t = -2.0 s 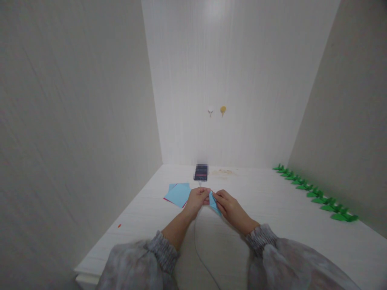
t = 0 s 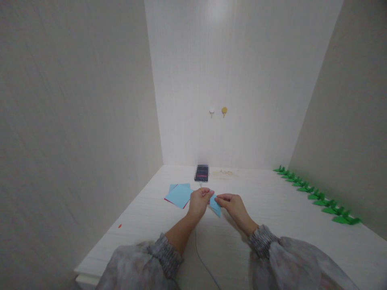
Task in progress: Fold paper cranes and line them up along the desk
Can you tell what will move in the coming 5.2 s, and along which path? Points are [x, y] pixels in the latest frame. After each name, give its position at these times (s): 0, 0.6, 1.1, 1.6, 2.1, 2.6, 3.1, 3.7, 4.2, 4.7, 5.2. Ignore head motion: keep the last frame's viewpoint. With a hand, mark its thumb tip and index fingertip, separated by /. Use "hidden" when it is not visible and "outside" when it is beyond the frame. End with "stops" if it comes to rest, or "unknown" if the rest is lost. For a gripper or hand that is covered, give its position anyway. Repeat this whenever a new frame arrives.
folded light blue origami paper: [215, 206] [214, 207] [215, 209] [212, 207] [211, 205] [212, 207] [217, 209] [217, 207] [218, 197] [216, 207] [215, 198]
right hand: [216, 198]/[213, 198] [216, 198]/[214, 201] [215, 198]/[214, 201] [217, 200]/[216, 204] [228, 190]/[220, 196] [226, 195]/[213, 196] [216, 203]/[219, 207] [215, 204]/[217, 207] [220, 196]/[219, 198] [217, 205]/[218, 207] [218, 202]/[218, 199]

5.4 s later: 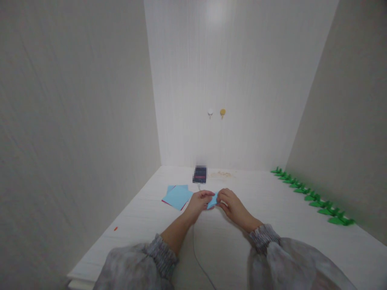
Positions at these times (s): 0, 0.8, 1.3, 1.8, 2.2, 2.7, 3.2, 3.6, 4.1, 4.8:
folded light blue origami paper: [213, 201] [213, 201] [212, 203] [212, 201] [214, 202] [215, 206] [215, 204] [216, 206] [217, 206] [218, 209]
left hand: [215, 197]/[214, 194] [210, 200]/[213, 197] [213, 196]/[214, 200] [216, 209]/[215, 197] [219, 212]/[219, 199] [217, 207]/[218, 198] [215, 206]/[216, 197] [220, 209]/[222, 205] [215, 196]/[222, 204] [219, 207]/[223, 208]

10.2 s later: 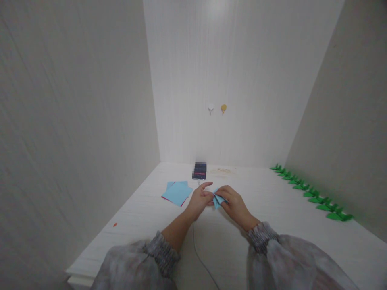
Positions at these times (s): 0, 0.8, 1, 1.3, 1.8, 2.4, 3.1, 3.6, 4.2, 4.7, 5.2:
left hand: [217, 195]/[213, 183] [216, 194]/[217, 193] [215, 194]/[216, 194] [215, 194]/[216, 193] [213, 195]/[212, 196] [213, 197]/[213, 197] [216, 193]/[217, 194] [214, 197]/[214, 196] [212, 195]/[213, 196] [212, 198]/[210, 198] [210, 202]/[210, 202]
right hand: [220, 199]/[213, 195] [217, 195]/[214, 196] [217, 195]/[213, 196] [218, 193]/[214, 197] [216, 195]/[215, 198] [216, 196]/[214, 201] [216, 195]/[215, 197] [215, 194]/[211, 196] [214, 193]/[213, 191] [215, 192]/[212, 195] [216, 195]/[213, 196]

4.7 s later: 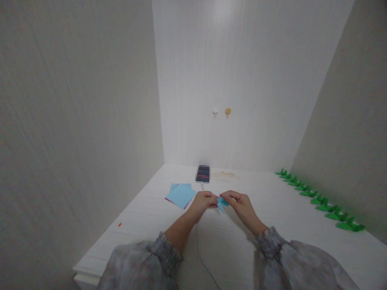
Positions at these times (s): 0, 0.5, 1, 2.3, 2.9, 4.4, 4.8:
folded light blue origami paper: [222, 203] [220, 205] [222, 205] [223, 204] [220, 200] [221, 190] [217, 189]
left hand: [219, 202]/[218, 201] [217, 206]/[217, 206] [221, 204]/[222, 207] [223, 203]/[222, 207] [220, 197]/[216, 194] [222, 189]/[221, 191] [219, 186]/[219, 188]
right hand: [223, 196]/[220, 198] [224, 199]/[220, 200] [226, 196]/[223, 197] [228, 193]/[224, 199] [223, 198]/[220, 199] [225, 195]/[223, 186] [221, 199]/[218, 189]

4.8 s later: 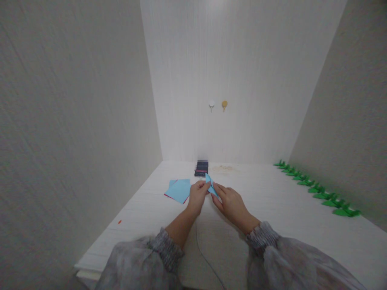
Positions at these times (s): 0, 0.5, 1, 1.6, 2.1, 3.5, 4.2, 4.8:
folded light blue origami paper: [210, 185] [212, 190] [216, 201] [216, 205] [215, 207] [212, 197] stops
left hand: [211, 182]/[213, 184] [214, 189]/[214, 190] [219, 201]/[217, 200] [217, 207]/[218, 205] [219, 209]/[217, 209] [215, 195]/[213, 196] [215, 195]/[210, 197] [215, 196]/[211, 192]
right hand: [213, 195]/[211, 185] [218, 190]/[216, 186] [217, 192]/[214, 195] [218, 193]/[217, 195] [219, 192]/[216, 197] [212, 200]/[216, 205] stops

